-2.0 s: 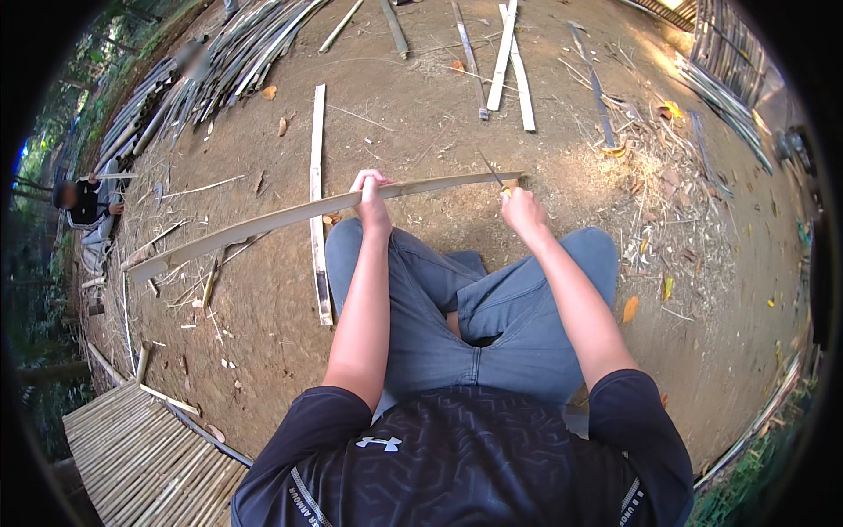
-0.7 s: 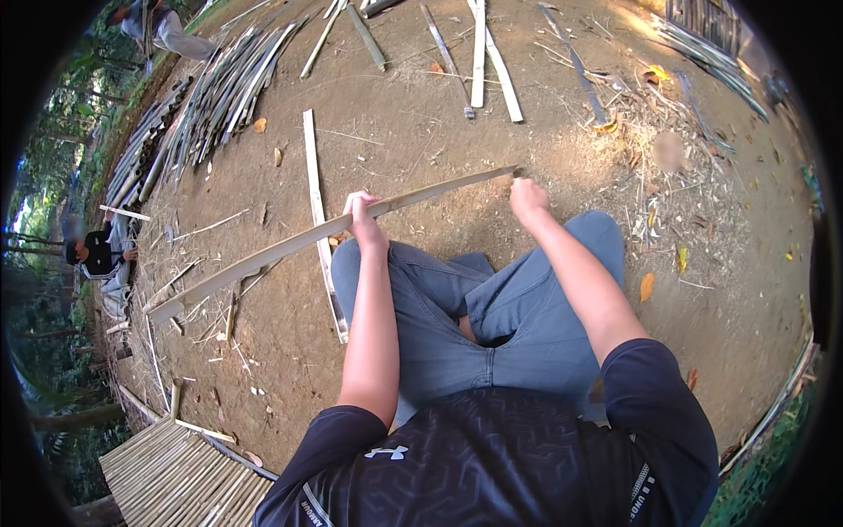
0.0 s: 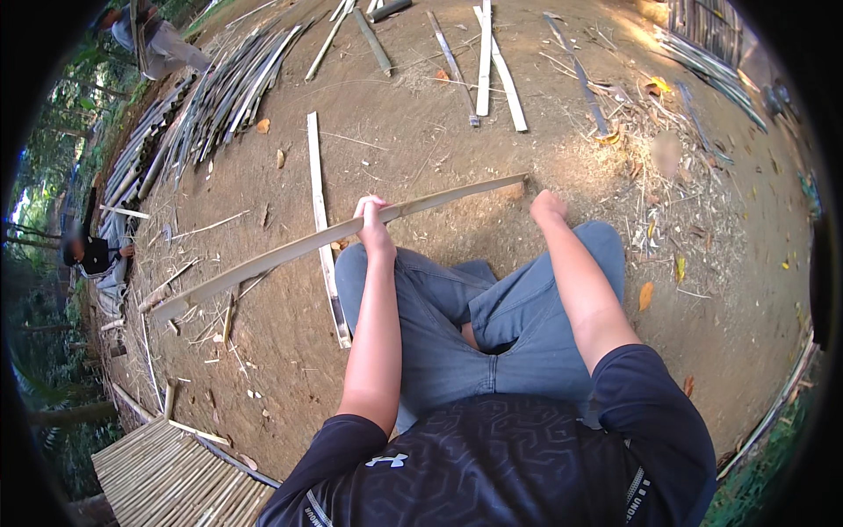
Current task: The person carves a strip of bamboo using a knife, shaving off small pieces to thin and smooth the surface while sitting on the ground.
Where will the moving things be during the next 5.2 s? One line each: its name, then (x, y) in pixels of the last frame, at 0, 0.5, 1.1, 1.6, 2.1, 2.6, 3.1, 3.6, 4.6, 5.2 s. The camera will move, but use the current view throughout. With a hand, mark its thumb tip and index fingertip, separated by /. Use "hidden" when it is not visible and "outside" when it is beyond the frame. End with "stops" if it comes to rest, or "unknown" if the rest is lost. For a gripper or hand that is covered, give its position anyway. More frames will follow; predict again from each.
long split bamboo strip: (346, 228) (347, 218) (352, 226) (354, 222) (352, 224) (353, 225) (351, 226) (352, 217) stops
small knife with yellow handle: (536, 191) (527, 189) (503, 195) (494, 189) (503, 199) (495, 198) (504, 194) (521, 196) (527, 188) (542, 194)
left hand: (373, 201)/(380, 201) (381, 188)/(386, 181) (402, 196)/(409, 194) (401, 196)/(404, 195) (403, 200)/(408, 201) (399, 198)/(405, 200) (394, 199)/(400, 199) (385, 194)/(390, 192) (390, 195)/(397, 192) (382, 192)/(390, 189)
right hand: (541, 202)/(542, 201) (534, 197)/(539, 198) (518, 211)/(523, 214) (498, 204)/(510, 206) (512, 214)/(520, 216) (510, 212)/(519, 214) (512, 204)/(522, 205) (515, 206)/(521, 208) (529, 205)/(538, 207) (534, 206)/(542, 209)

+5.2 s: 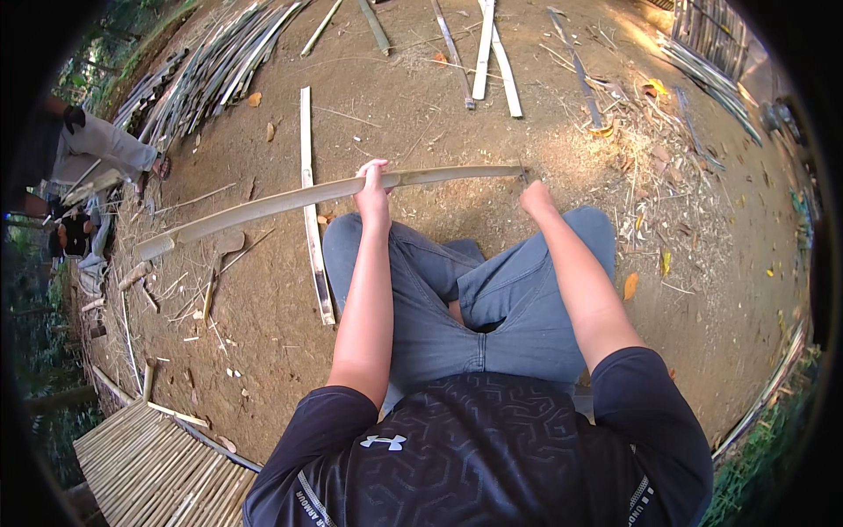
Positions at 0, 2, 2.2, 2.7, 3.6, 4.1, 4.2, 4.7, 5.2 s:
long split bamboo strip: (340, 188) (335, 195) (331, 194) (331, 197) (300, 208) stops
small knife with yellow handle: (526, 180) (520, 174) (525, 179) (524, 180) (506, 171) (519, 177) (506, 171) (511, 183) (512, 171)
left hand: (369, 170)/(377, 167) (361, 174)/(365, 166) (359, 176)/(363, 168) (362, 174)/(366, 165) (354, 179)/(360, 171) stops
right hand: (517, 192)/(526, 196) (525, 186)/(524, 188) (528, 195)/(527, 195) (532, 194)/(532, 195) (513, 181)/(518, 178) (524, 183)/(531, 183) (517, 183)/(524, 183) (520, 195)/(530, 195) (520, 187)/(528, 187)

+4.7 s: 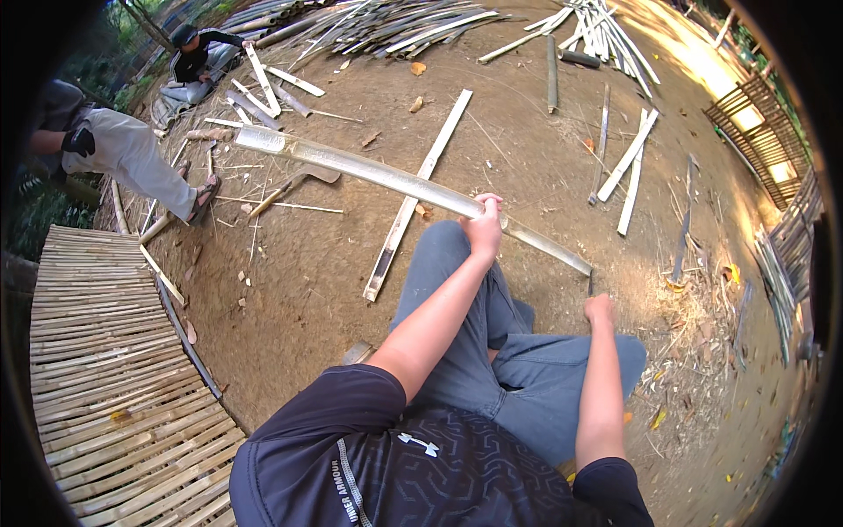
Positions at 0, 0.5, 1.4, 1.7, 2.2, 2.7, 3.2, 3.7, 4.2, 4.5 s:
small knife with yellow handle: (590, 286) (597, 276) (579, 263) (591, 282) (590, 282) (585, 279) (595, 278) (587, 269) (596, 264) (587, 269)
left hand: (490, 201)/(498, 201) (493, 201)/(501, 199) (487, 200)/(494, 201) (485, 198)/(493, 199) (483, 195)/(483, 192) (481, 195)/(481, 192) (486, 198)/(486, 196) stops
right hand: (591, 300)/(597, 304) (595, 293)/(601, 298) (585, 280)/(589, 280) (588, 301)/(590, 302) (585, 301)/(587, 302) (579, 297)/(583, 300) (589, 291)/(592, 298) (583, 288)/(586, 287) stops

